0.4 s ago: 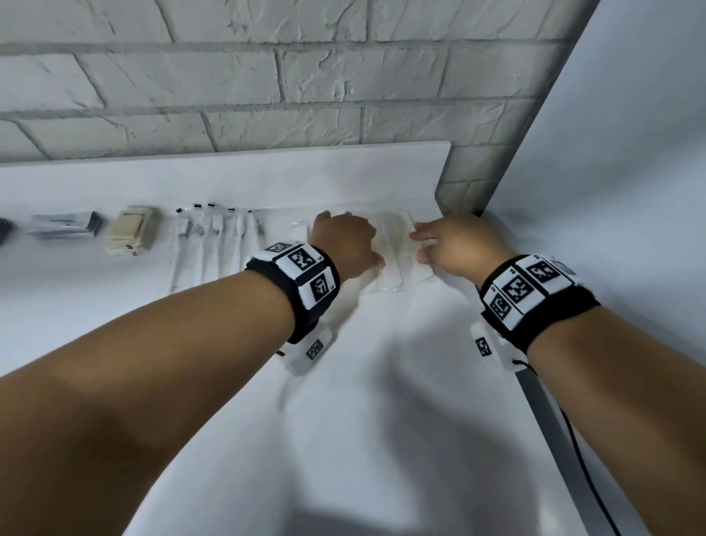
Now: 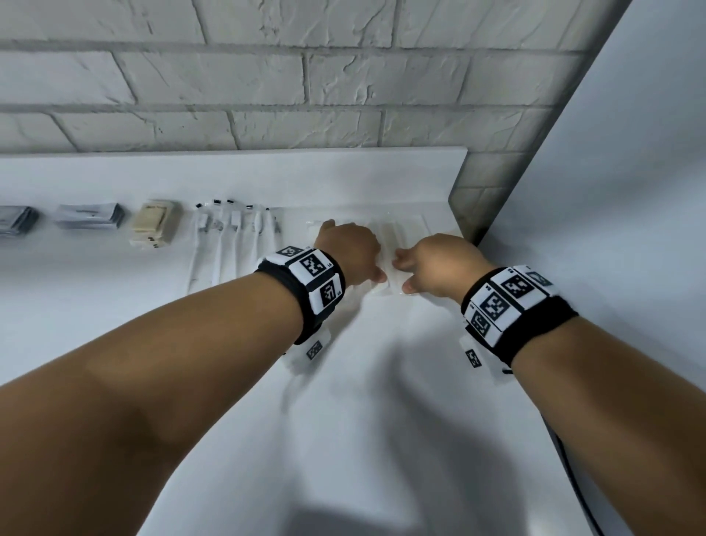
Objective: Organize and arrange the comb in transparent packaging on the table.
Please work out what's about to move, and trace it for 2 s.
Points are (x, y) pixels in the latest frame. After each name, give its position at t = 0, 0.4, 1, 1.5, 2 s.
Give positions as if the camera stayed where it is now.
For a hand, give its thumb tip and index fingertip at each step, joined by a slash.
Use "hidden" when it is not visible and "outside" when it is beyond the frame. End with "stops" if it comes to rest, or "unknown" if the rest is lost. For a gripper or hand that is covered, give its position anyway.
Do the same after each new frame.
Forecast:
comb in clear packet: (388, 256) (368, 257) stops
left hand: (387, 274)/(373, 252) (353, 267)/(350, 239) (363, 262)/(353, 235) (397, 265)/(395, 266) (329, 275)/(320, 255)
right hand: (404, 285)/(390, 260) (387, 279)/(372, 258) (440, 255)/(421, 233) (436, 274)/(421, 249) (438, 274)/(421, 250)

